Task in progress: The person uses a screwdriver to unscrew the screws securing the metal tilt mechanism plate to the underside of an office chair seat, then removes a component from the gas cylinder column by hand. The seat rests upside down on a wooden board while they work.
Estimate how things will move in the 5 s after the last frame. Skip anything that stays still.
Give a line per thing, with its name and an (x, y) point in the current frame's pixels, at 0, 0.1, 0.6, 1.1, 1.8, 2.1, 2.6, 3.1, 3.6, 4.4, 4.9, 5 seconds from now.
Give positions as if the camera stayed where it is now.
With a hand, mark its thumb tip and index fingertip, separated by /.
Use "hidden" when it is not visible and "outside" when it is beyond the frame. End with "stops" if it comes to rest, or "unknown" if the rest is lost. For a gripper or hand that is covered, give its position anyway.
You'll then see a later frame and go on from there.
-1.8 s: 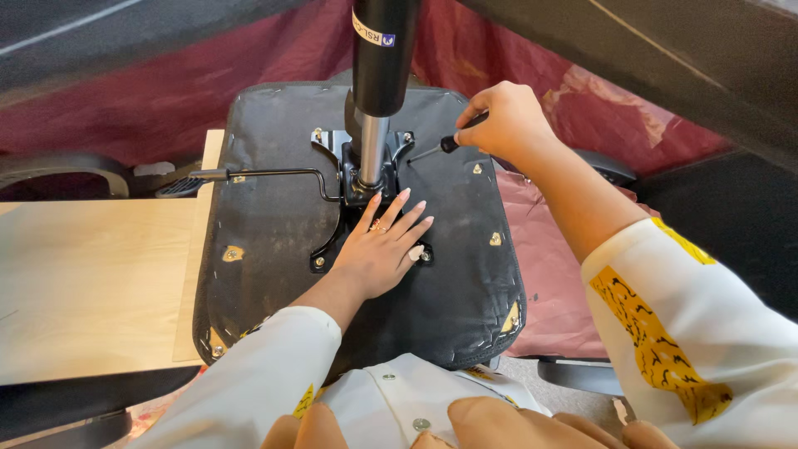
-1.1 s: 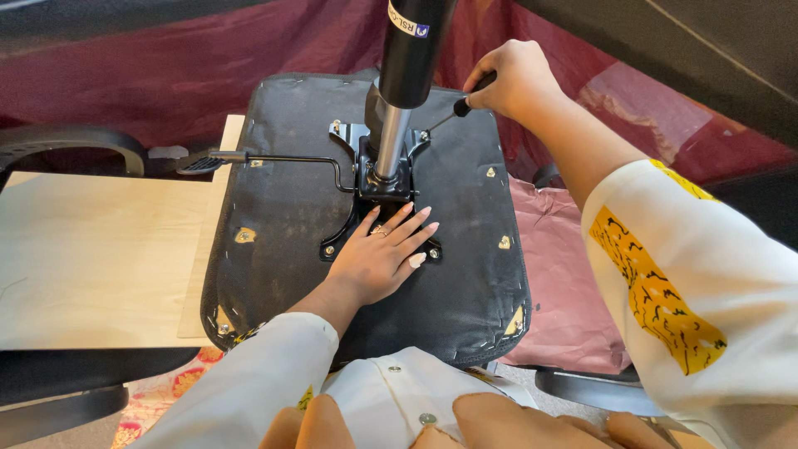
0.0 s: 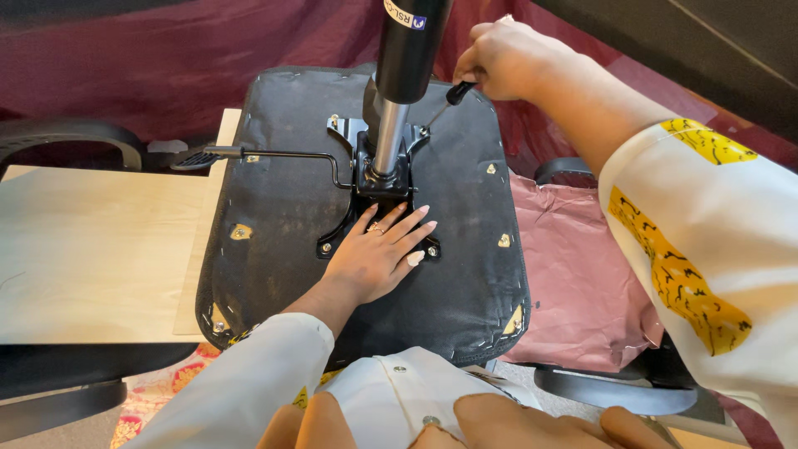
black-handled screwdriver: (456, 94) (454, 96) (451, 95) (446, 98) (448, 93) (441, 93) (459, 98) (464, 98) (459, 105) (463, 105) (433, 100) (440, 98)
right hand: (485, 86)/(462, 82) (474, 82)/(454, 84) (448, 54)/(468, 56) (453, 87)/(461, 74) (457, 81)/(460, 68) (440, 43)/(448, 46) (465, 76)/(482, 65) (483, 99)/(478, 68) (461, 82)/(492, 90) (463, 79)/(480, 84) (442, 79)/(434, 60) (445, 67)/(442, 62)

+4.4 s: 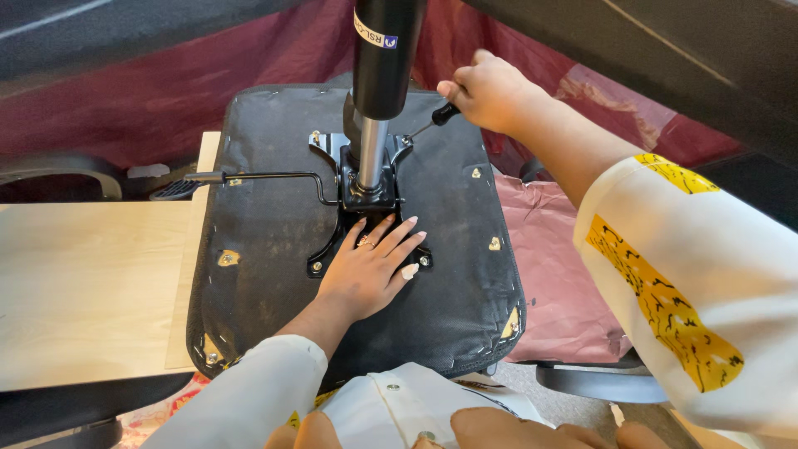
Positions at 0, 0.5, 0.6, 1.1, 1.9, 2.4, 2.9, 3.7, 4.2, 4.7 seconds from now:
black-handled screwdriver: (444, 114) (414, 110) (420, 108) (416, 110) (426, 104) (424, 111) (420, 110) (424, 108) (441, 108) (440, 110)
right hand: (442, 88)/(459, 92) (422, 89)/(412, 71) (423, 77)/(420, 72) (426, 104)/(429, 87) (436, 94)/(438, 65) (419, 94)/(439, 67) (415, 67)/(433, 74) (415, 65)/(427, 69) (437, 87)/(453, 81) (443, 103)/(448, 85)

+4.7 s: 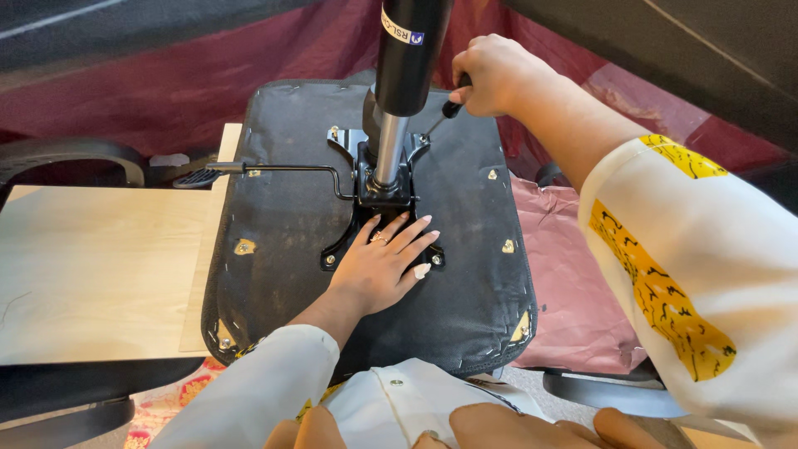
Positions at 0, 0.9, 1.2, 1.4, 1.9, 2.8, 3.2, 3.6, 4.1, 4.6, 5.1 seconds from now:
black-handled screwdriver: (453, 107) (453, 106) (472, 111) (487, 155) (365, 166) (292, 95) (295, 95) (293, 91) hidden hidden hidden
left hand: (424, 270)/(432, 234) (425, 271)/(432, 233) (425, 271)/(431, 230) (414, 248)/(413, 216) (374, 193)/(360, 143) (321, 107)/(297, 78) (320, 107)/(296, 81) (320, 102)/(302, 88) (336, 86)/(323, 75) (332, 104)/(325, 99) (332, 104)/(325, 106)
right hand: (456, 100)/(461, 82) (449, 85)/(458, 82) (474, 70)/(491, 78) (481, 130)/(502, 124) (342, 193)/(370, 133) (341, 261)/(346, 250) (342, 258)/(350, 250) (323, 173)/(299, 128) (331, 109)/(323, 96) (311, 103)/(306, 90) (320, 108)/(306, 93)

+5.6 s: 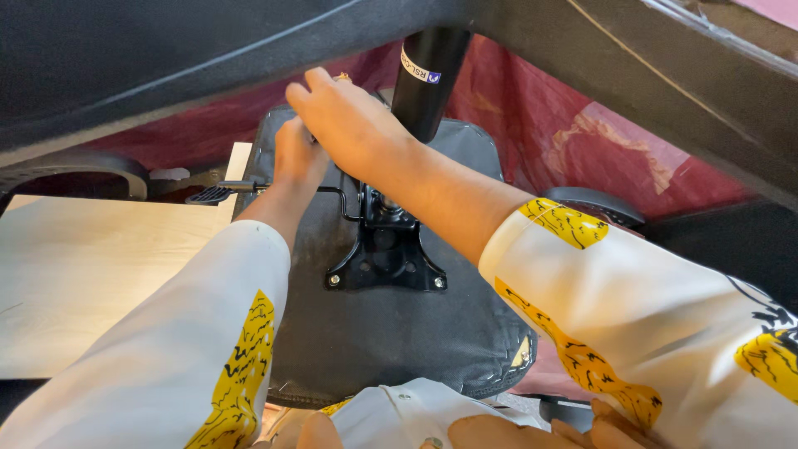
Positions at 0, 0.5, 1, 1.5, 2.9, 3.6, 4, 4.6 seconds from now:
left hand: (338, 129)/(332, 118) (339, 124)/(333, 123) (335, 122)/(323, 109) (343, 115)/(335, 106) (337, 120)/(331, 122) (337, 122)/(327, 124) (323, 118)/(325, 118) (335, 121)/(327, 109)
right hand: (321, 131)/(323, 122) (342, 138)/(331, 122) (318, 131)/(317, 110) (321, 123)/(317, 97) (324, 125)/(314, 111) (326, 133)/(317, 118) (316, 130)/(312, 87) (324, 129)/(324, 105)

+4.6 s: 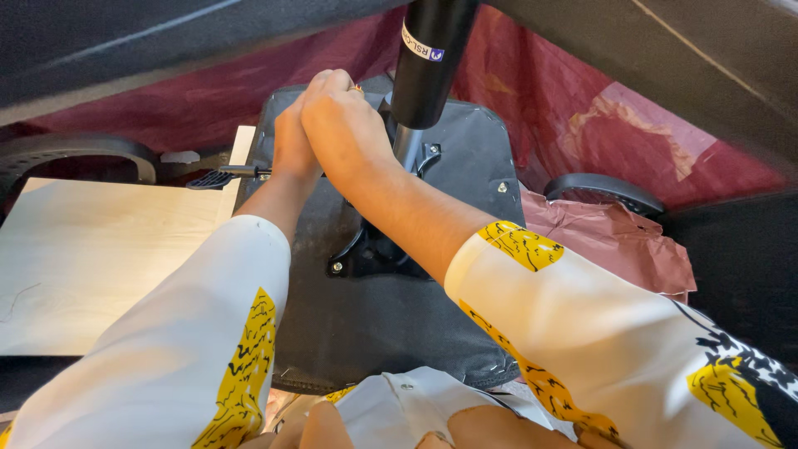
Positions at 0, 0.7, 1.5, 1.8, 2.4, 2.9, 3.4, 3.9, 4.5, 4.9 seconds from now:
black star-shaped chair base: (561, 25) (561, 25) (561, 25) (561, 25) (561, 25) (561, 25) (561, 25) outside outside (561, 28)
left hand: (348, 106)/(340, 94) (358, 112)/(349, 98) (353, 126)/(346, 109) (353, 129)/(348, 119) (348, 121)/(347, 113) (355, 133)/(358, 113) (423, 90)/(368, 93) (385, 27)/(359, 7) (295, 14)/outside (292, 30)/(278, 15)
right hand: (336, 114)/(336, 89) (350, 128)/(345, 113) (344, 138)/(337, 117) (345, 138)/(338, 131) (337, 134)/(349, 110) (352, 148)/(350, 118) (330, 142)/(331, 114) (331, 130)/(328, 113) (312, 114)/(300, 98) (316, 125)/(307, 90)

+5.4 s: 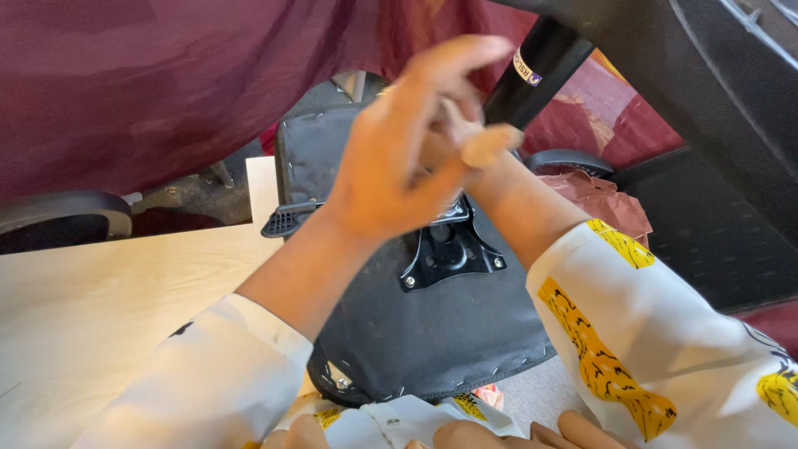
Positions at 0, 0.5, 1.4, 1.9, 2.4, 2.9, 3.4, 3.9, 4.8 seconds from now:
black-handled screwdriver: hidden (400, 138) (397, 137) (374, 152) (371, 122) (385, 133) (377, 138) (369, 136) (371, 134)
left hand: (478, 147)/(459, 88) (570, 206)/(677, 113) (567, 181)/(609, 128) (390, 159)/(370, 120) (347, 177)/(350, 163) (368, 178)/(354, 188) (368, 179)/(355, 176) stops
right hand: (394, 136)/(384, 111) (409, 145)/(404, 122) (405, 139)/(402, 123) (366, 124)/(385, 103) (360, 103)/(373, 89) (402, 126)/(398, 107) (365, 119)/(390, 101) (355, 105)/(378, 108) (383, 135)/(380, 97)

